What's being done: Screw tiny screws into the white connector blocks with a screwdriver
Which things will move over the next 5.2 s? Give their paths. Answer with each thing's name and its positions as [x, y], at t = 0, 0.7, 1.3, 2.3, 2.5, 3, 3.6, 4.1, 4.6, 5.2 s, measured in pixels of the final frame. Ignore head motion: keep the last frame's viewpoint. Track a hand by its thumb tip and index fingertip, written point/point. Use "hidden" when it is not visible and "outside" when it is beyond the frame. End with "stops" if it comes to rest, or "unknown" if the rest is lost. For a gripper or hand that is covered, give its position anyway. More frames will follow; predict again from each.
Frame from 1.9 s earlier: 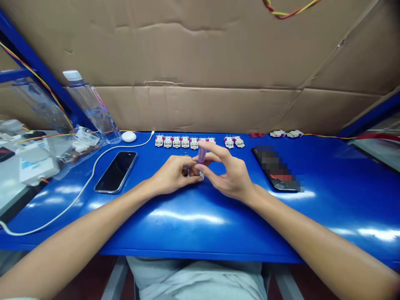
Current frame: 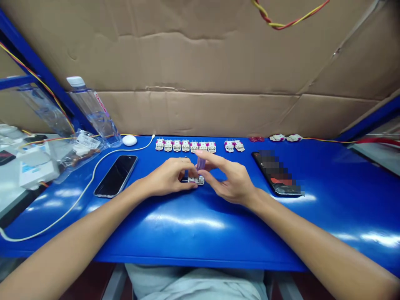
right hand: [202, 172]/[193, 153] [203, 171]/[192, 150] [202, 170]/[196, 149] [203, 170]/[196, 150] [201, 171]/[195, 152] [201, 172]/[195, 150] [201, 172]/[191, 150] [202, 172]/[192, 151] [201, 173]/[193, 150] [203, 169]/[198, 147]

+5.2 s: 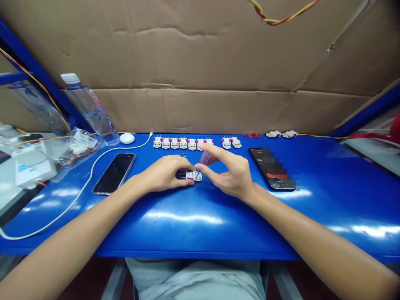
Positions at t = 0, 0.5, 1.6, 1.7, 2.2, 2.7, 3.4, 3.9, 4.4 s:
right hand: [200, 165]/[195, 143] [200, 167]/[192, 145] [198, 167]/[190, 149] [200, 167]/[190, 149] [200, 163]/[192, 147] [199, 162]/[191, 148] [199, 164]/[190, 151] stops

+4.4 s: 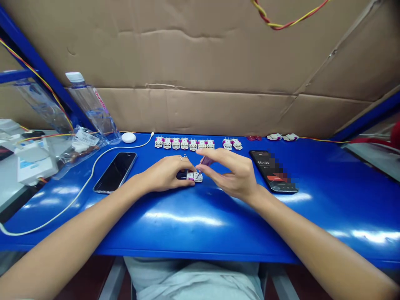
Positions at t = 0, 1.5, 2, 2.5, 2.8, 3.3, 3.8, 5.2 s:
white and magenta connector block: [195, 177] [195, 177] [195, 176] [194, 176] [195, 177] [196, 176] [200, 176] [220, 145]
left hand: [194, 184]/[196, 178] [194, 184]/[196, 177] [194, 184]/[195, 177] [194, 184]/[195, 177] [194, 184]/[196, 176] [190, 184]/[196, 176] [190, 176]/[197, 159] [190, 172]/[196, 156]
right hand: [200, 166]/[192, 153] [202, 164]/[191, 152] [200, 167]/[192, 150] [202, 165]/[194, 149] [202, 165]/[192, 149] [204, 163]/[198, 148] [198, 183]/[192, 168] [221, 150]/[216, 147]

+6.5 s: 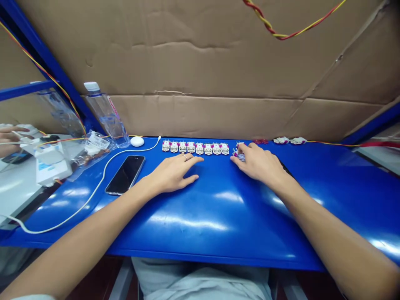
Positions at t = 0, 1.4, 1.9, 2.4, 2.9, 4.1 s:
small screwdriver with translucent purple handle: hidden [213, 159] [215, 158] [216, 159] [217, 161] [222, 157]
white and magenta connector block: [239, 153] [207, 188] [199, 188] stops
left hand: [197, 175]/[202, 161] [204, 193]/[207, 183] [197, 194]/[196, 184] [193, 166]/[193, 163] [193, 168]/[192, 169] [195, 165]/[197, 169]
right hand: [233, 157]/[240, 153] [213, 163]/[207, 161] [215, 161]/[210, 158] [217, 162]/[214, 159] [216, 164]/[213, 162] [224, 161]/[223, 156]

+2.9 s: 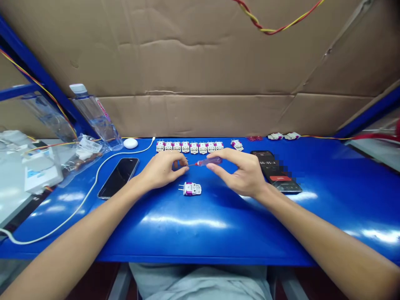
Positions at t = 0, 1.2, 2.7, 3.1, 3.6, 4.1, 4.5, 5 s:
small screwdriver with translucent purple handle: [209, 162] [214, 157] [198, 166] [202, 163] [205, 161] stops
left hand: [187, 169]/[186, 169] [188, 166]/[191, 169] [198, 190]/[196, 189] [197, 195]/[200, 188] stops
right hand: [208, 165]/[205, 163] [215, 161]/[215, 156] [201, 172]/[189, 154] [203, 169]/[195, 152] [205, 169]/[198, 150] [202, 171]/[197, 153] stops

